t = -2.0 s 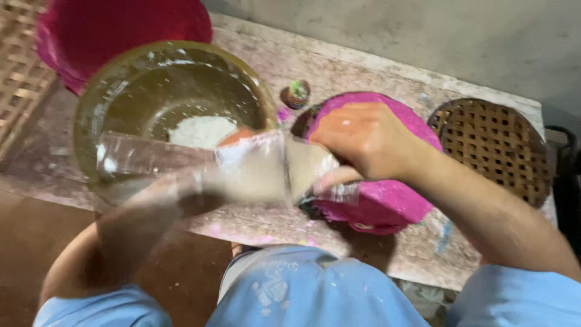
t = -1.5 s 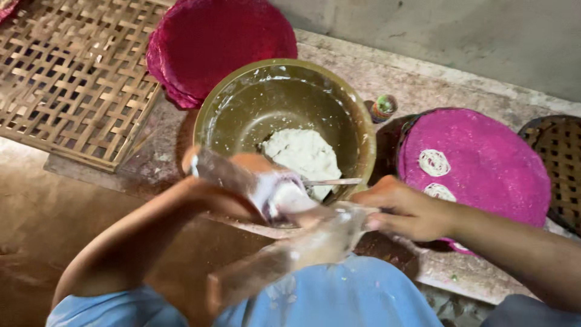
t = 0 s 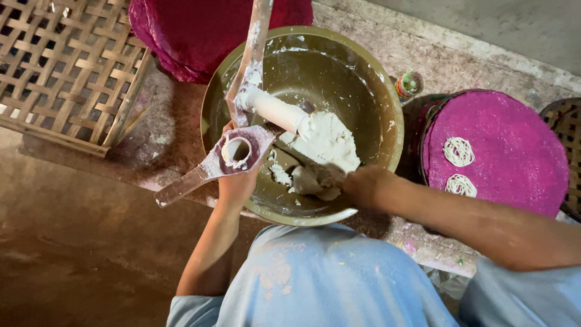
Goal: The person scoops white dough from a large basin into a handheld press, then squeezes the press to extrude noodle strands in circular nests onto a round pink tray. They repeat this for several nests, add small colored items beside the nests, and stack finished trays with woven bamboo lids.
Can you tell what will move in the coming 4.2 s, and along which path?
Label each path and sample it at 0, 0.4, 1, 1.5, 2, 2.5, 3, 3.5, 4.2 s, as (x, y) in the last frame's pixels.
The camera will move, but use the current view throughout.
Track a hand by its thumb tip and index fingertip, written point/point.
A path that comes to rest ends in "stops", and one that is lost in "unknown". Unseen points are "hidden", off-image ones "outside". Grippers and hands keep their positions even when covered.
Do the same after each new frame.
wooden noodle press: (247, 127) (273, 121) (288, 116) (305, 133) (282, 120) (289, 122) (298, 127) (290, 127) (295, 126)
flat wooden spatula: (310, 162) (362, 167) (356, 135) (353, 148) (355, 144) (338, 131) (340, 138) (348, 133) (322, 136)
left hand: (267, 145)/(249, 122) (276, 131)/(274, 105) (293, 142)/(297, 133) (309, 144)/(312, 138) (287, 136)/(295, 122) (301, 140)/(304, 113) (301, 142)/(301, 104) (286, 134)/(287, 89) (292, 139)/(296, 94)
right hand: (351, 197)/(352, 192) (396, 176)/(372, 164) (401, 154)/(386, 141) (384, 161)/(371, 146) (412, 170)/(391, 151) (387, 158)/(378, 139) (394, 160)/(373, 142) (411, 158)/(389, 146) (357, 158)/(342, 139)

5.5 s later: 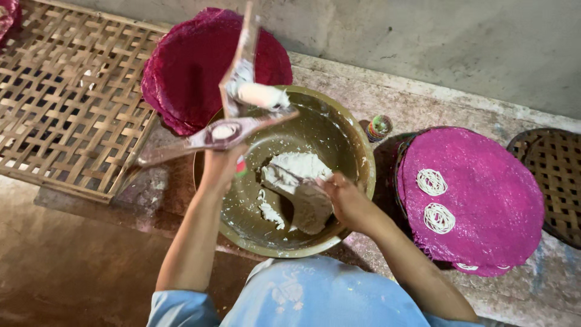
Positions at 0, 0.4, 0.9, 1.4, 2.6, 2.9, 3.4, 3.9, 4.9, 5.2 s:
wooden noodle press: (231, 111) (320, 185) (311, 213) (547, 221) (558, 217) (475, 230) (458, 183) (456, 180) (470, 156) (461, 183)
flat wooden spatula: (304, 180) (300, 183) (295, 187) stops
round tray with pink mesh: (470, 200) (470, 200) (470, 200) (480, 202) (481, 192) stops
left hand: (247, 146)/(246, 135) (304, 222)/(311, 193) (320, 231)/(329, 219) (437, 174)/(429, 143) (403, 268)/(402, 274) (425, 156)/(465, 140) (396, 132)/(410, 133) (389, 129)/(404, 132) (417, 194)/(406, 163) (393, 124)/(422, 116)
right hand: (336, 196)/(318, 178) (380, 157)/(366, 115) (348, 233)/(344, 189) (534, 298)/(505, 246) (573, 275)/(525, 242) (547, 250)/(487, 267) (499, 203)/(485, 230) (496, 197)/(486, 224) (509, 184)/(488, 198) (501, 191)/(481, 215)

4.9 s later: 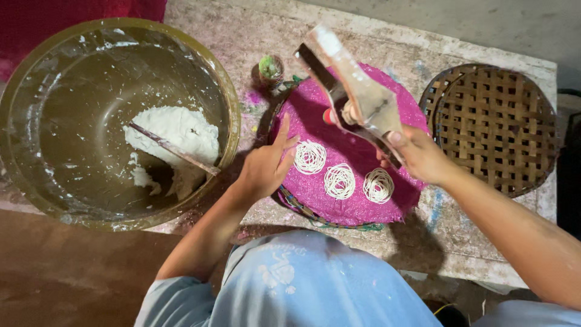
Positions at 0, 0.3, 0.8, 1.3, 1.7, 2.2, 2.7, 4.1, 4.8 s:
wooden noodle press: (360, 102) (337, 135) (336, 91) (339, 85) (342, 70) (369, 92) (359, 119) (410, 98) (414, 135)
left hand: (291, 150)/(283, 114) (250, 65)/(291, 54) (255, 37)/(276, 43) (258, 28)/(278, 34) (298, 41)/(333, 77) (283, 66)/(308, 72) (290, 51)/(309, 72) (353, 118)/(351, 85) (365, 56)/(380, 80)
right hand: (393, 133)/(381, 149) (382, 141)/(366, 169) (371, 107)/(372, 134) (373, 98)/(379, 124) (371, 91)/(371, 110) (406, 119)/(391, 151) (395, 137)/(391, 157) (437, 125)/(429, 146) (447, 156)/(439, 164)

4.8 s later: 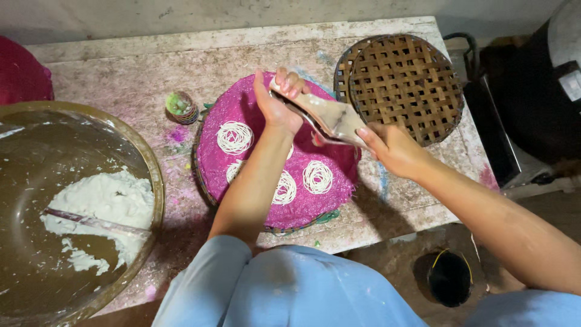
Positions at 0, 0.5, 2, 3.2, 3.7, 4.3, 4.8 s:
wooden noodle press: (329, 121) (334, 121) (161, 318) outside outside (44, 240) (37, 238)
flat wooden spatula: (96, 223) (96, 223) (96, 223) (134, 209) (154, 245) (83, 212) (57, 217)
left hand: (258, 66)/(280, 83) (263, 69)/(282, 83) (171, 316)/(179, 296) (11, 254)/outside (7, 250)/outside (64, 250)/(37, 218) (50, 248)/(39, 217)
right hand: (362, 129)/(363, 138) (367, 129)/(371, 141) (226, 312)/(220, 249) (143, 211)/(162, 203) (174, 242)/(165, 240) (115, 214)/(118, 210) (45, 254)/(35, 247)

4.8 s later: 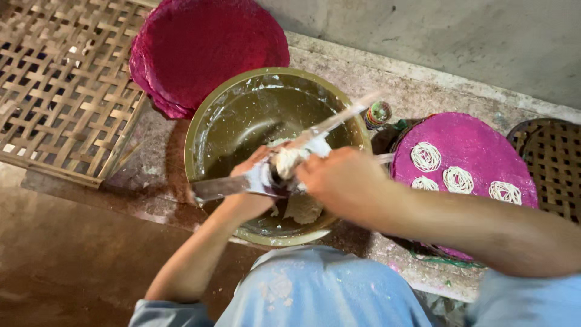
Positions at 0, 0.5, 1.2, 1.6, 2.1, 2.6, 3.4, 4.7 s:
wooden noodle press: (277, 168) (283, 159) (251, 123) (259, 121) (277, 160) (278, 166) (251, 120) (224, 133)
flat wooden spatula: (350, 162) (343, 177) (315, 165) (314, 170) (305, 169) (337, 165) (293, 153) (305, 154)
left hand: (281, 179)/(286, 154) (288, 176)/(291, 139) (260, 140)/(252, 101) (258, 133)/(231, 87) (277, 175)/(275, 159) (286, 179)/(287, 150) (249, 134)/(232, 111) (236, 148)/(222, 134)
right hand: (326, 183)/(320, 175) (328, 182)/(321, 167) (330, 183)/(323, 163) (326, 180)/(319, 164) (340, 174)/(319, 162) (302, 173)/(297, 165) (304, 171)/(297, 151) (344, 169)/(334, 160)

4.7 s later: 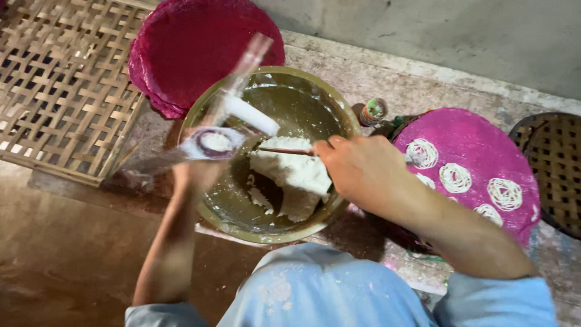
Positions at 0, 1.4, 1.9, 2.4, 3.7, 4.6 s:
wooden noodle press: (218, 132) (512, 219) outside (560, 209) (459, 160) (456, 152)
flat wooden spatula: (295, 152) (292, 194) stops
round tray with pink mesh: (463, 180) (463, 180) (430, 183) (435, 185) (464, 185) (464, 185)
left hand: (230, 147)/(216, 133) (481, 228)/(490, 200) (389, 127)/(400, 116) (379, 213)/(369, 196) (394, 105)/(409, 110) (402, 148)/(406, 148)
right hand: (332, 166)/(323, 157) (551, 301)/(490, 244) outside/(561, 246) (566, 265)/(512, 223) (501, 183)/(487, 202) (495, 180)/(473, 186)

